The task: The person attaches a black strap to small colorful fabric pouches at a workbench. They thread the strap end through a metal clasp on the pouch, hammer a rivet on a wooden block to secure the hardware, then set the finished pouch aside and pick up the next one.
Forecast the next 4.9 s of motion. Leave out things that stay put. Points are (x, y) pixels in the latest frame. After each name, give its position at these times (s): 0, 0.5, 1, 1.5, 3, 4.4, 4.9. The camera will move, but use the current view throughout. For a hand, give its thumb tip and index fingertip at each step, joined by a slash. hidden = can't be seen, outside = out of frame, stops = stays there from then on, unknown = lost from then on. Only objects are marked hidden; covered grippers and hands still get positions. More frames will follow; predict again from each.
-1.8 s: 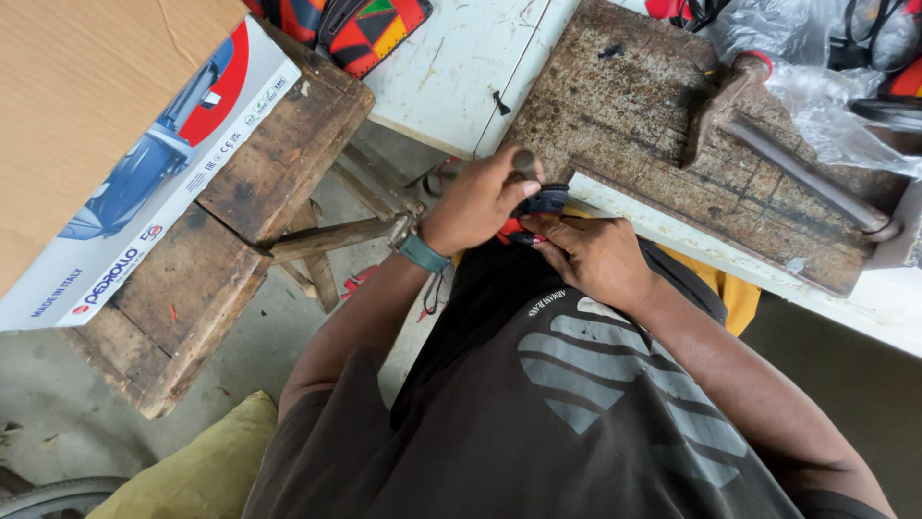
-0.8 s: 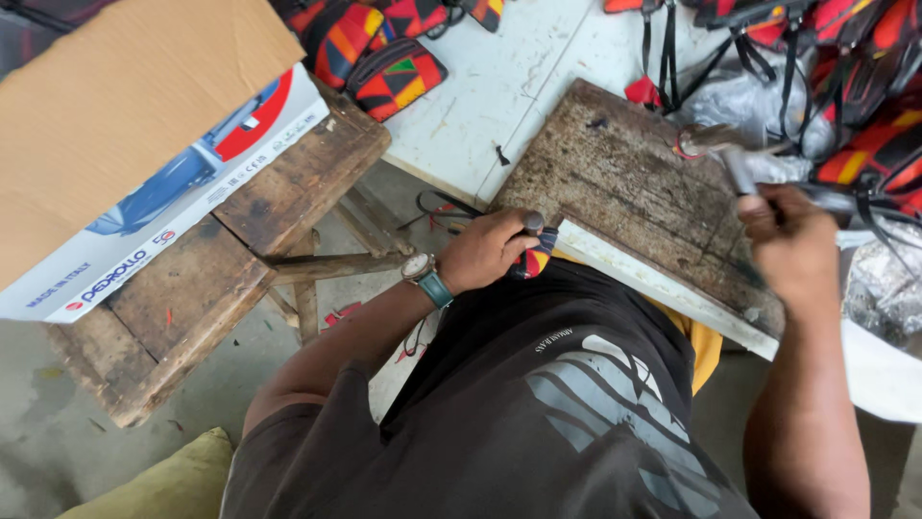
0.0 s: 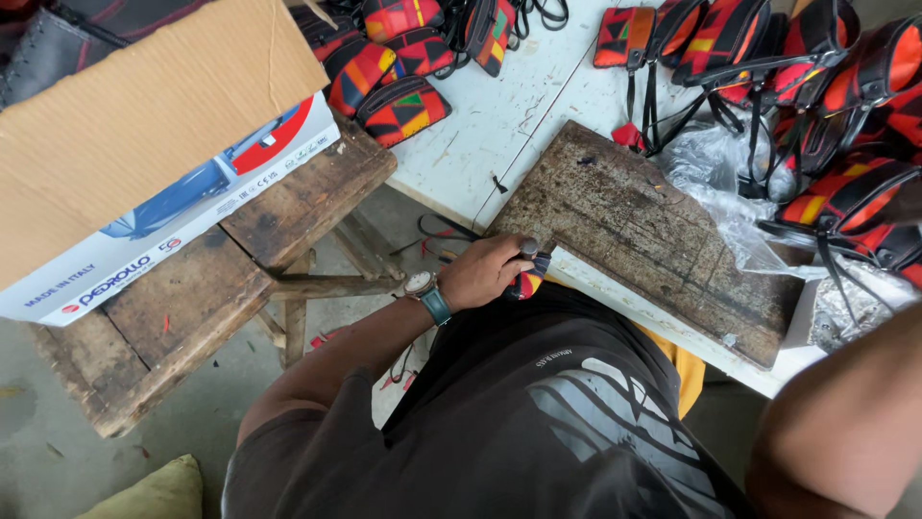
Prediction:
metal hammer with red-edged head: (722, 219) (719, 256) (720, 271) stops
steel rivet punch: (529, 248) (508, 244) (490, 231) (498, 139) (480, 148) stops
red and black patterned pouch: (526, 280) (526, 277) (519, 283) (615, 261) (637, 184) hidden hidden
left hand: (526, 266)/(530, 246) (518, 251)/(521, 242) (512, 237)/(511, 232) (506, 157)/(492, 151) (604, 174)/(602, 155) (807, 449)/outside (592, 249)/(597, 213)
right hand: (865, 170)/outside (717, 269)/(727, 252) (511, 312)/(528, 273) (655, 282)/(673, 265) (765, 208)/(765, 196) unknown

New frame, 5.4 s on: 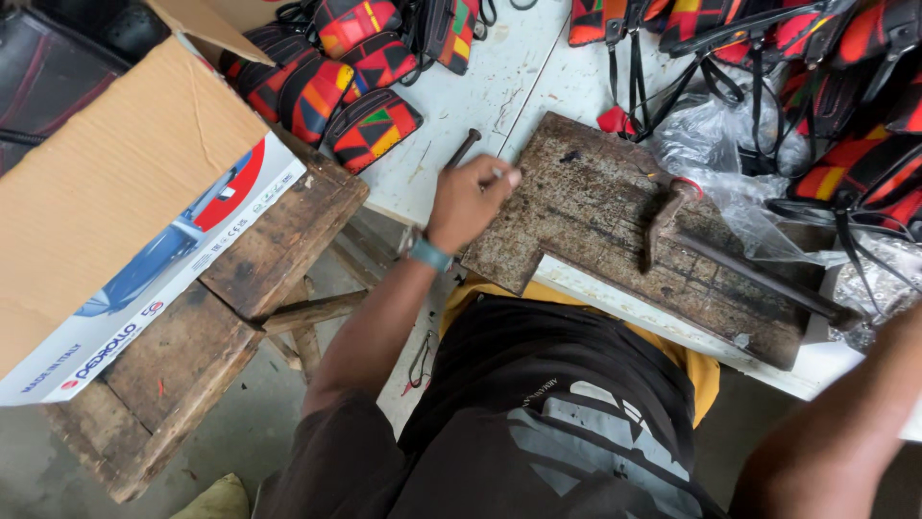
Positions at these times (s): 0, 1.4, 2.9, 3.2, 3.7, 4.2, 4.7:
bunch of black straps: hidden outside (554, 152) (542, 168) (505, 149) stops
black loop strap with metal ring: hidden hidden hidden (556, 158) (534, 212) (571, 259) (598, 264)
small black leather tab: hidden hidden hidden hidden hidden (804, 152) (703, 219)
left hand: (515, 178)/(508, 173) outside (568, 110)/(570, 103) (577, 133)/(585, 123) (562, 177)/(575, 159) (602, 217)/(612, 211) (625, 219)/(624, 216)
right hand: (904, 219)/(914, 217) (675, 145)/(698, 89) (682, 181)/(684, 135) (770, 149)/(747, 130) (753, 156)/(763, 146) (770, 138)/(784, 143) (713, 213)/(730, 201)

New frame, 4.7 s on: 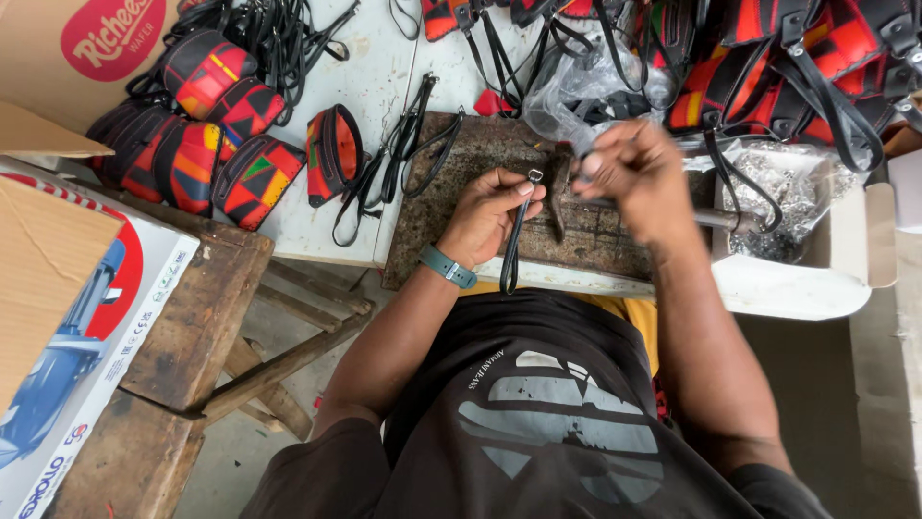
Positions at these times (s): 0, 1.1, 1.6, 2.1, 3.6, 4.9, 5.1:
black loop strap with metal ring: (516, 238) (529, 244) (513, 249) (518, 249) (525, 255) (533, 265) (533, 267)
small black leather tab: (588, 167) (590, 198) (580, 179) (553, 200) (554, 211) (559, 221) (555, 223)
left hand: (526, 187)/(525, 185) (530, 204)/(528, 182) (535, 201)/(523, 193) (536, 202)/(530, 195) (537, 210)/(546, 195) (551, 235)/(554, 215) (552, 237)/(558, 218)
right hand: (595, 159)/(606, 143) (602, 172)/(600, 162) (581, 196)/(592, 168) (555, 207)/(555, 185) (561, 222)/(564, 213) (574, 231)/(580, 223) (570, 235)/(579, 225)

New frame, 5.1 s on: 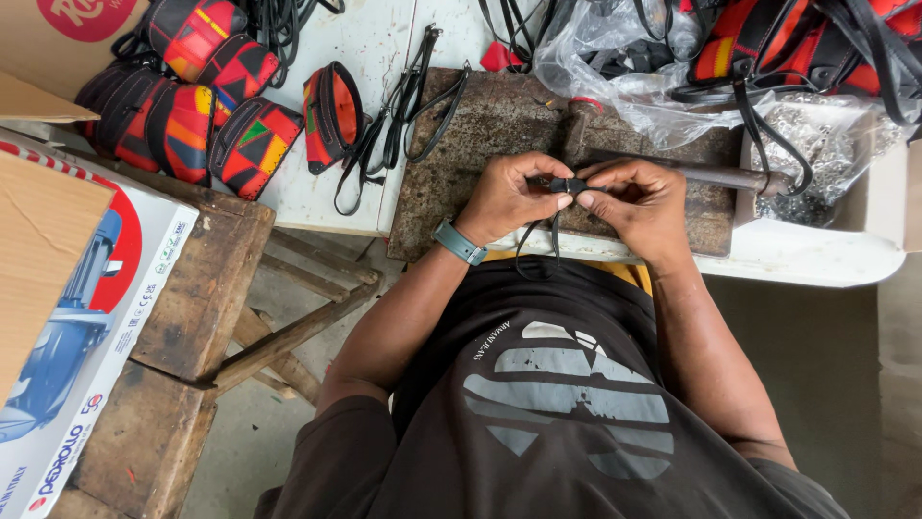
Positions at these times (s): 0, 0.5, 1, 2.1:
red and black patterned pouch: (331, 115) (331, 115) (331, 115) (322, 45)
black loop strap with metal ring: (543, 232) (545, 230) (551, 229) (495, 151)
small black leather tab: (568, 185) (564, 178) (562, 174) (615, 191)
left hand: (564, 199)/(571, 179) (564, 193)/(568, 171) (566, 188)/(571, 165) (305, 24)/(305, 4)
right hand: (584, 197)/(593, 186) (580, 191)/(587, 180) (582, 189)/(591, 172) (581, 173)/(587, 165)

